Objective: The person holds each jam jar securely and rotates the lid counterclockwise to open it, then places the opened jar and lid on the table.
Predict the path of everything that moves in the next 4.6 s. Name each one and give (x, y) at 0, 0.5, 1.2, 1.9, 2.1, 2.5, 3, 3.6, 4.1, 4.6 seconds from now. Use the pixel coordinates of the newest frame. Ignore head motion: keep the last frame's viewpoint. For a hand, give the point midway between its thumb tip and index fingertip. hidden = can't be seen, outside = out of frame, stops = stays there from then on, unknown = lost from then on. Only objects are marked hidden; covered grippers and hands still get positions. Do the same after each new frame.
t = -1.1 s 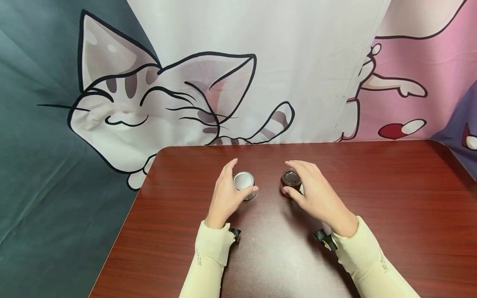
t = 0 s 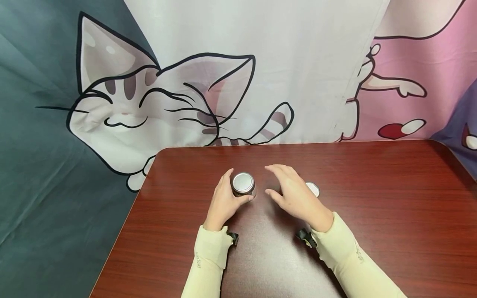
right hand: (266, 179) (258, 182) (249, 185) (247, 184) (247, 184) (247, 184) (247, 183) (245, 181) stops

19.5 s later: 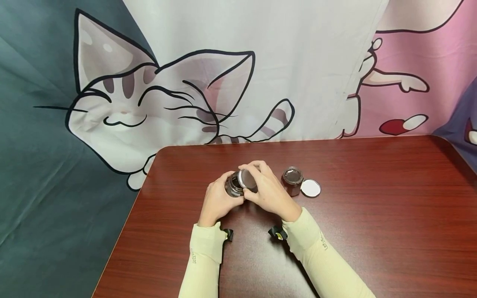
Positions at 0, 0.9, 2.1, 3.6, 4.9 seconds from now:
round silver jar lid: (247, 180) (249, 178) (251, 179) (254, 181) (255, 185)
right hand: (242, 180) (244, 177) (249, 177) (251, 179) (255, 184)

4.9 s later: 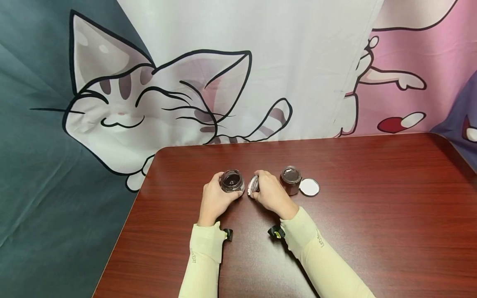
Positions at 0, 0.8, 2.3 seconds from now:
right hand: (253, 183) (255, 188) (258, 194)

